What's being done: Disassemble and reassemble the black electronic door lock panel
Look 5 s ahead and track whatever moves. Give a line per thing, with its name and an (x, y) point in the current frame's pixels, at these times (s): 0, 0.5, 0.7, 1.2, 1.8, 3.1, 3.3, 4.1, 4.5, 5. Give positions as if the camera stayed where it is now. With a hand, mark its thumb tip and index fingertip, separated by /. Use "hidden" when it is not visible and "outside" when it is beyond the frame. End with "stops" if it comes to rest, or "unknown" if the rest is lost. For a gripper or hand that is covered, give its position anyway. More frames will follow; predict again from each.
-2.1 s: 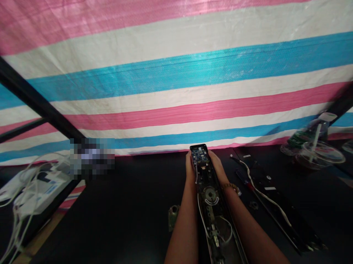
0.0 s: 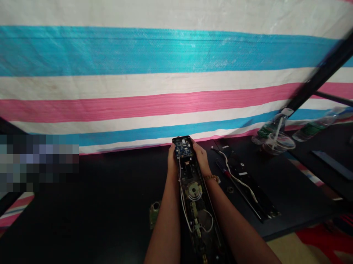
black door lock panel body: (195, 195) (195, 202) (195, 201) (197, 202) (197, 201) (196, 201) (195, 201) (194, 204) (194, 201) (194, 201)
right hand: (193, 145)/(188, 140) (181, 177)/(183, 176) (181, 176)/(181, 174) (184, 176)/(181, 175) (184, 175)/(182, 176) (186, 178)/(183, 178) (186, 178)/(182, 178) (186, 181)/(182, 181) (183, 180)/(181, 180) (186, 178)/(183, 179)

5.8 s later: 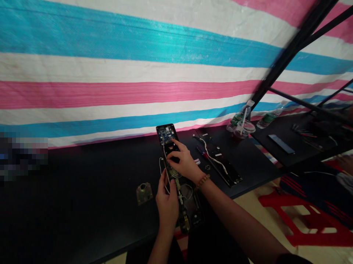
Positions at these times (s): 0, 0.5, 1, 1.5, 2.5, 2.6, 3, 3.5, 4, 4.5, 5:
left hand: (171, 179)/(166, 170) (172, 179)/(167, 169) (172, 179)/(167, 169) (172, 179)/(167, 169) (172, 179)/(167, 169) (172, 179)/(167, 169) (172, 179)/(167, 169) (172, 179)/(164, 168) (172, 181)/(167, 164) (177, 184)/(163, 167) (176, 186)/(163, 173)
right hand: (169, 161)/(167, 161) (170, 160)/(167, 161) (170, 160)/(167, 161) (171, 161)/(167, 161) (169, 160)/(167, 160) (169, 161)/(167, 160) (169, 161)/(167, 160) (170, 158)/(166, 150) (166, 152)/(160, 146) (167, 141)/(163, 143) (162, 143)/(162, 145)

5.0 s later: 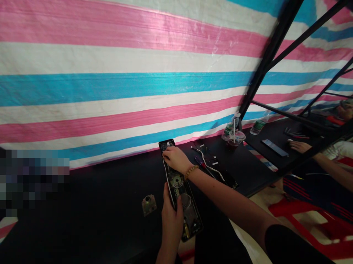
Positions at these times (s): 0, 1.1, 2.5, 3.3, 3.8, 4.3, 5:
small metal bracket plate: (149, 205) (149, 205) (150, 202) (180, 183) stops
white connector cable: (207, 165) (207, 165) (207, 165) (207, 165) (201, 151) (206, 165) (189, 173)
small metal ring: (205, 176) (205, 176) (176, 181) hidden hidden hidden hidden
left hand: (177, 195)/(165, 184) (175, 197)/(173, 185) (152, 200)/(145, 193) (181, 180)/(179, 175) (180, 182)/(178, 177) (177, 187)/(171, 177) (178, 192)/(167, 183)
right hand: (163, 157)/(163, 158) (164, 157)/(162, 158) (176, 183)/(174, 181) (205, 179)/(201, 177) (200, 154)/(198, 153) (189, 146)/(190, 147) (175, 155)/(174, 157)

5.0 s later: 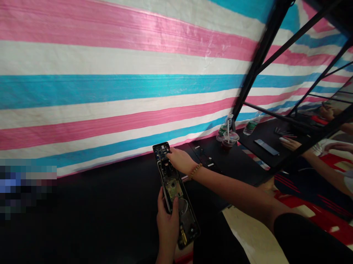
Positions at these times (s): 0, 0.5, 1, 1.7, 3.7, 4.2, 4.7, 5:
black door lock panel body: (175, 193) (175, 193) (176, 193) (174, 191) (183, 196) stops
white connector cable: (185, 176) (170, 158) (169, 159) (184, 169) (167, 165) (179, 172) (176, 183) (182, 196)
black back cover plate: (210, 163) (210, 163) (210, 163) (210, 163) (225, 184) (196, 189) (182, 201) (180, 193)
left hand: (174, 197)/(162, 188) (174, 198)/(163, 189) (176, 198)/(164, 189) (175, 198)/(161, 189) (175, 178)/(169, 175) (161, 184)/(148, 168) (174, 196)/(174, 193) (179, 220)/(182, 211)
right hand: (171, 159)/(170, 160) (170, 159)/(169, 160) (170, 159)/(170, 161) (192, 175)/(189, 176) (255, 234)/(251, 229) outside outside (191, 237)/(188, 234)

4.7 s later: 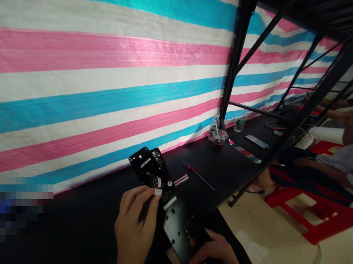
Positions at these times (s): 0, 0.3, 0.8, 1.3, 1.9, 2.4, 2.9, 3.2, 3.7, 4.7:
black door lock panel body: (159, 158) (159, 158) (166, 196) (166, 193) (166, 192) (165, 191) (165, 193) (166, 193) stops
white connector cable: (158, 185) (169, 197) (174, 200) (174, 200) (174, 200) (174, 200) (174, 200) (174, 200) (174, 200) (178, 207)
black back cover plate: (170, 203) (170, 196) (167, 194) (168, 192) (168, 191) (168, 190) (168, 191) (168, 191) (168, 192) (167, 194)
left hand: (157, 198)/(158, 195) (168, 221)/(170, 212) (168, 210)/(157, 202) (167, 207)/(159, 196) (168, 206)/(157, 195) (166, 203)/(159, 191) (168, 204)/(168, 196) (169, 204)/(167, 196) (168, 205)/(159, 194) (158, 186)/(156, 181)
right hand: outside (182, 238)/(178, 235) (184, 237)/(176, 219) (188, 244)/(181, 225) (188, 236)/(183, 231) (189, 238)/(182, 233) (187, 240)/(182, 237) (186, 239)/(183, 241) (187, 241)/(183, 243) (171, 191)/(169, 187)

